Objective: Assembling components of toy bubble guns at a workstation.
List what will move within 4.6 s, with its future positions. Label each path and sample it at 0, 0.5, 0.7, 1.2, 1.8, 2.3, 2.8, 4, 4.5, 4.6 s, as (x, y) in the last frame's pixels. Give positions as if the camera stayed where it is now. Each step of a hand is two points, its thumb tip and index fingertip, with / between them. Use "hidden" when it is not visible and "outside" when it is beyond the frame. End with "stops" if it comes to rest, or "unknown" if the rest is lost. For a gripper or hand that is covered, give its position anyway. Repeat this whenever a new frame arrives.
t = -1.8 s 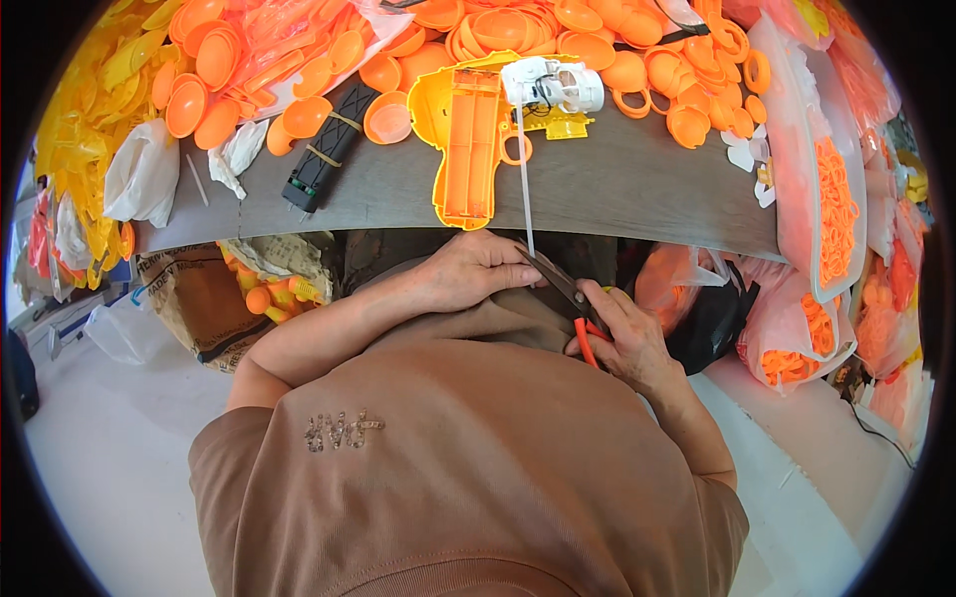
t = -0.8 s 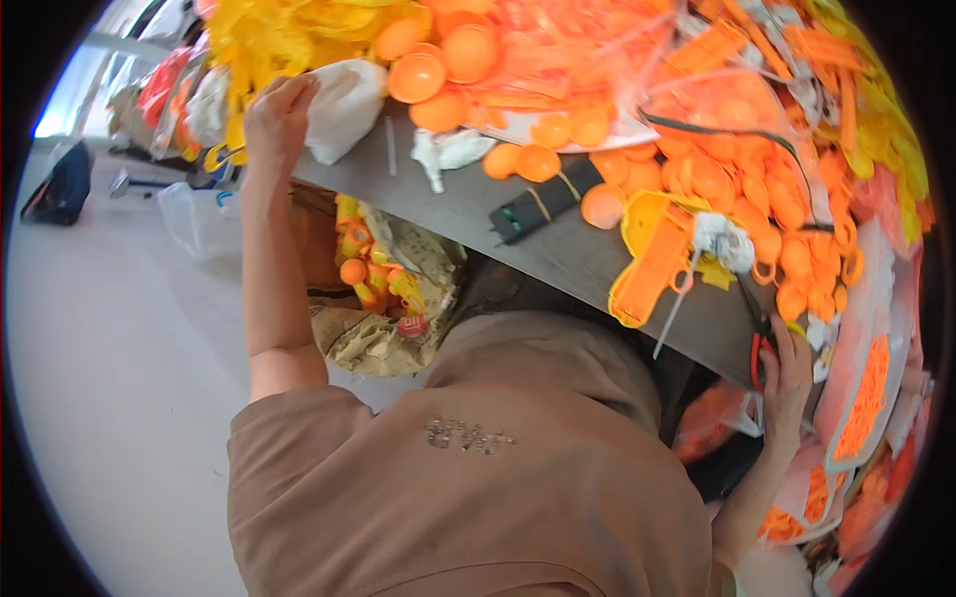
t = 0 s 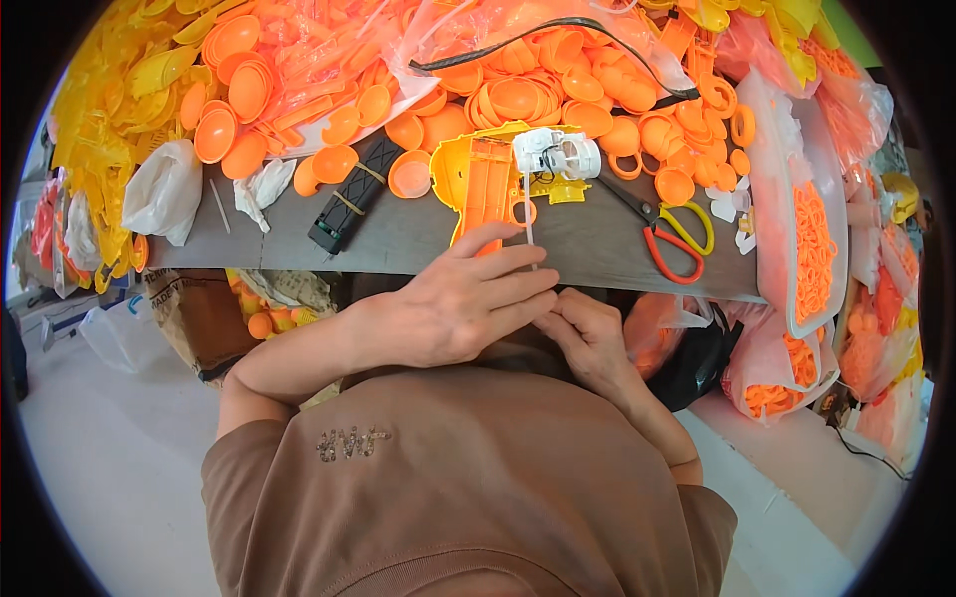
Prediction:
bubble gun body with orange grip and white mechanism: (497, 176) (508, 164) (570, 154) (541, 157) (558, 143) (531, 140) stops
small translucent plastic cap: hidden hidden hidden hidden (638, 179) (625, 182) (599, 199) (565, 228) (568, 229) (564, 203)
left hand: (512, 310)/(538, 292) (547, 284)/(561, 267) (523, 288)/(564, 266) (524, 273)/(553, 256) (594, 196)/(595, 184) (584, 188)/(581, 180) (563, 200)/(568, 191) (563, 254)/(584, 186) (555, 242)/(585, 203) (555, 222)/(577, 185)
right hand: (536, 318)/(538, 313) (593, 231)/(601, 216) (459, 190)/(463, 178) (411, 187)/(413, 179) (674, 196)/(635, 140) (652, 205)/(620, 147) (589, 229)/(613, 170) (581, 247)/(584, 214) (601, 242)/(602, 238) (632, 244)/(631, 241)

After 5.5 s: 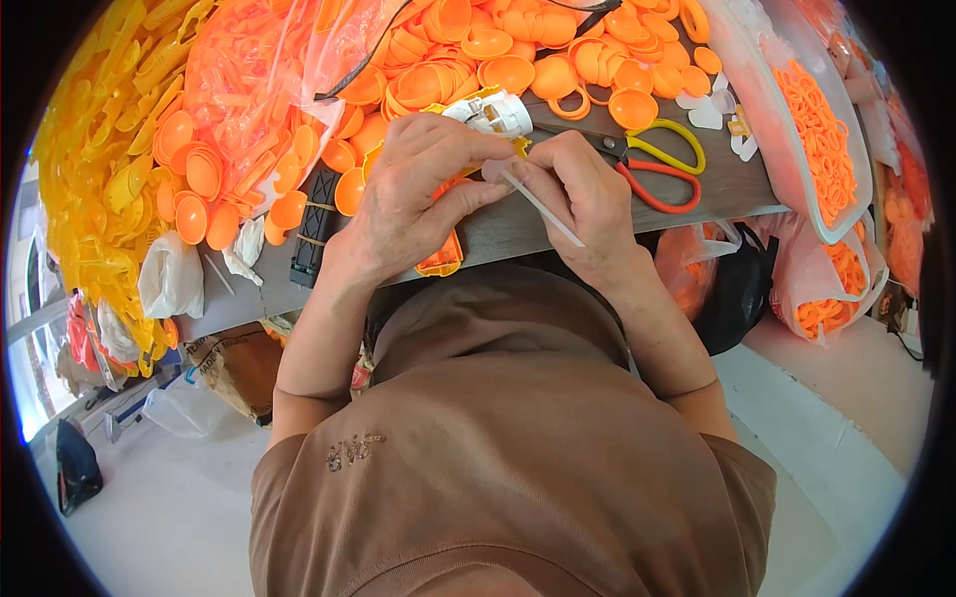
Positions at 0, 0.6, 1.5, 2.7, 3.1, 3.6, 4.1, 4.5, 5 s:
bubble gun body with orange grip and white mechanism: (456, 134) (452, 187) (444, 199) (445, 178) (438, 164) (442, 173) stops
black battery pack with rubber bands: (314, 227) (314, 227) (314, 227) (314, 227) (314, 227) (314, 227) (314, 223) (239, 184) (329, 90)
left hand: (492, 189)/(505, 151) (497, 171)/(517, 150) (489, 160)/(510, 138) (454, 215)/(428, 148) (437, 206)/(414, 143) (370, 239)/(328, 190) (321, 257)/(287, 223) (268, 233)/(269, 160) (387, 131)/(350, 86)
right hand: (528, 165)/(531, 162) (547, 177)/(534, 150) (530, 203)/(515, 151) (507, 171)/(528, 116) (494, 169)/(518, 102) (583, 180)/(602, 126) (476, 285)/(464, 229) (464, 294)/(441, 236) (465, 284)/(445, 240)

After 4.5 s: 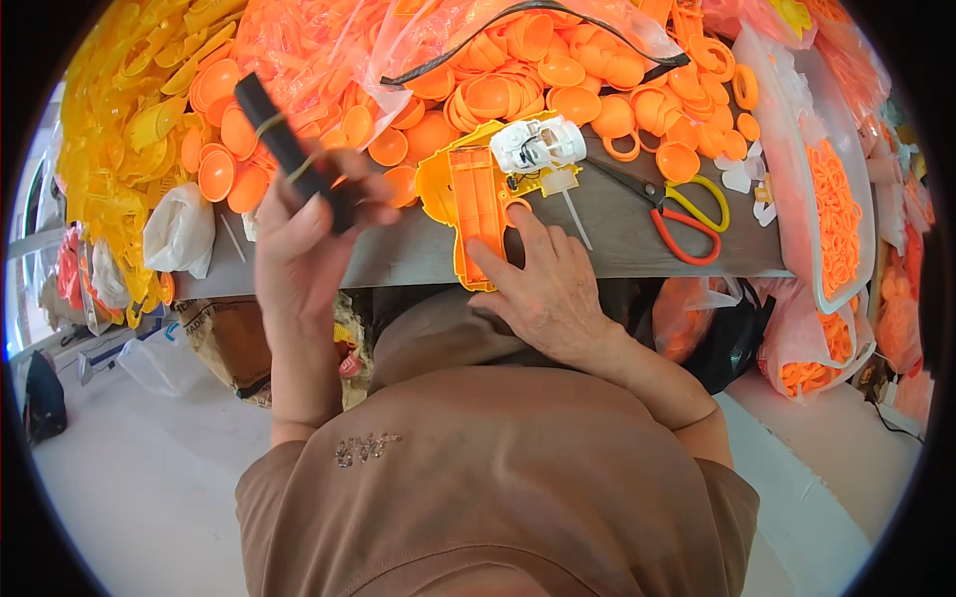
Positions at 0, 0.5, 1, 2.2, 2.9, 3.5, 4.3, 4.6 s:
bubble gun body with orange grip and white mechanism: (487, 185) (489, 181) (493, 190) (503, 176) (449, 182) (412, 218) stops
black battery pack with rubber bands: (294, 152) (410, 77) (426, 100) (420, 124) (331, 216) (309, 233) stops
yellow vented gun shell half: hidden hidden hidden hidden hidden hidden (191, 48) (541, 183)
left hand: (318, 211)/(326, 135) (454, 134)/(423, 79) (465, 162)/(438, 112) (457, 181)/(418, 128) (318, 243)/(310, 216) (121, 173)/(103, 183) (134, 228)/(150, 186) (380, 270)/(400, 222)
right hand: (485, 306)/(477, 247) (488, 297)/(480, 251) (483, 298)/(477, 257) (489, 290)/(480, 253) (484, 277)/(483, 223) (505, 274)/(511, 236) (521, 250)/(533, 184) (626, 266)/(611, 206)

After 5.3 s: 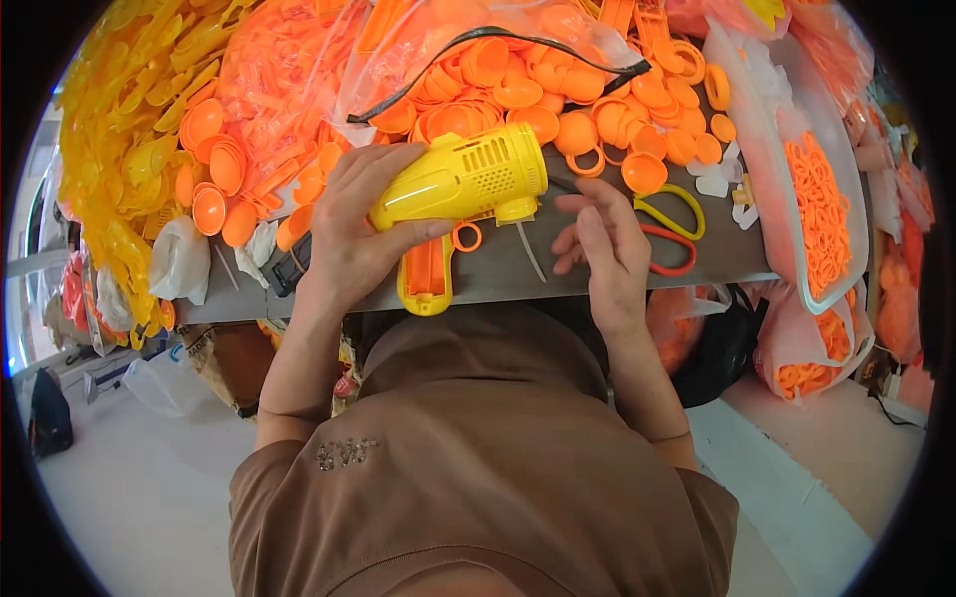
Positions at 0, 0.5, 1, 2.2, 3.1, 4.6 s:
bubble gun body with orange grip and white mechanism: (430, 251) (433, 251) (432, 249) (464, 268) (420, 235) (404, 250)
yellow vented gun shell half: (463, 182) (468, 189) (467, 191) (494, 205) (441, 258) (383, 284)
left hand: (443, 232)/(417, 152) (448, 233)/(433, 157) (447, 236)/(433, 160) (464, 257)/(438, 180) (402, 288)/(389, 186) (351, 323)/(357, 207)
right hand: (589, 211)/(580, 182) (566, 207)/(556, 183) (548, 206)/(541, 179) (549, 231)/(569, 162) (498, 280)/(530, 149) (460, 348)/(489, 185)

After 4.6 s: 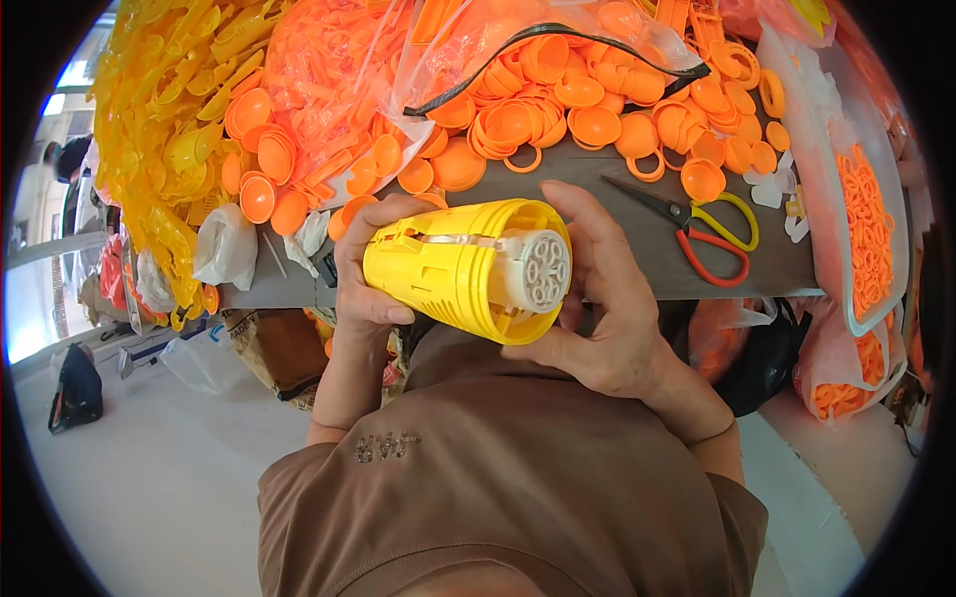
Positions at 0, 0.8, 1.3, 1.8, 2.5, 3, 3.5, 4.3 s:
bubble gun body with orange grip and white mechanism: (466, 251) (468, 261) (493, 248) (525, 215) (498, 231) (526, 222) (524, 257) (442, 176)
yellow vented gun shell half: (442, 284) (459, 297) (492, 283) (518, 252) (490, 264) (528, 253) (533, 287) (413, 154)
left hand: (408, 321)/(415, 202) (433, 335)/(412, 216) (477, 326)/(418, 176) (464, 268)/(411, 202) (351, 188)/(429, 153) (493, 260)/(459, 179) (493, 300)/(476, 199) (426, 210)/(458, 101)
right hand: (517, 351)/(553, 188) (508, 339)/(538, 196) (540, 328)/(584, 192) (553, 309)/(622, 187) (526, 320)/(598, 198) (563, 314)/(620, 175) (547, 325)/(604, 200) (421, 120)/(424, 24)

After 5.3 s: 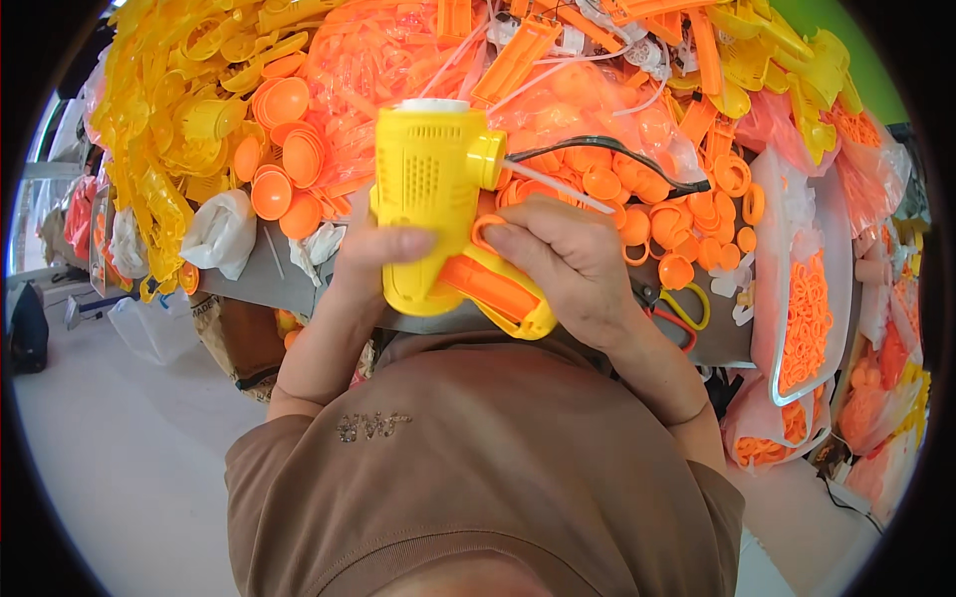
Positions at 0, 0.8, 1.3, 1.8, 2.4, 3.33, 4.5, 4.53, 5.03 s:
bubble gun body with orange grip and white mechanism: (451, 236) (461, 269) (390, 225) (401, 230) (382, 231) (400, 159) (381, 205) (377, 200) (400, 151)
yellow vented gun shell half: (429, 206) (445, 261) (355, 201) (369, 215) (337, 211) (366, 137) (329, 182) (325, 177) (362, 123)
left hand: (436, 251)/(457, 169) (448, 307)/(459, 208) (354, 258)/(384, 175) (394, 273)/(379, 181) (352, 281)/(393, 174) (322, 148)/(384, 110) (370, 281)/(390, 132) (379, 269)/(401, 127) (336, 154)/(411, 121)
right hand: (499, 238)/(492, 230) (485, 236)/(487, 193) (509, 333)/(551, 244) (515, 271)/(554, 239) (519, 313)/(494, 211) (627, 157)/(507, 143) (517, 247)/(492, 202) (519, 229)/(493, 198) (507, 120)/(492, 163)

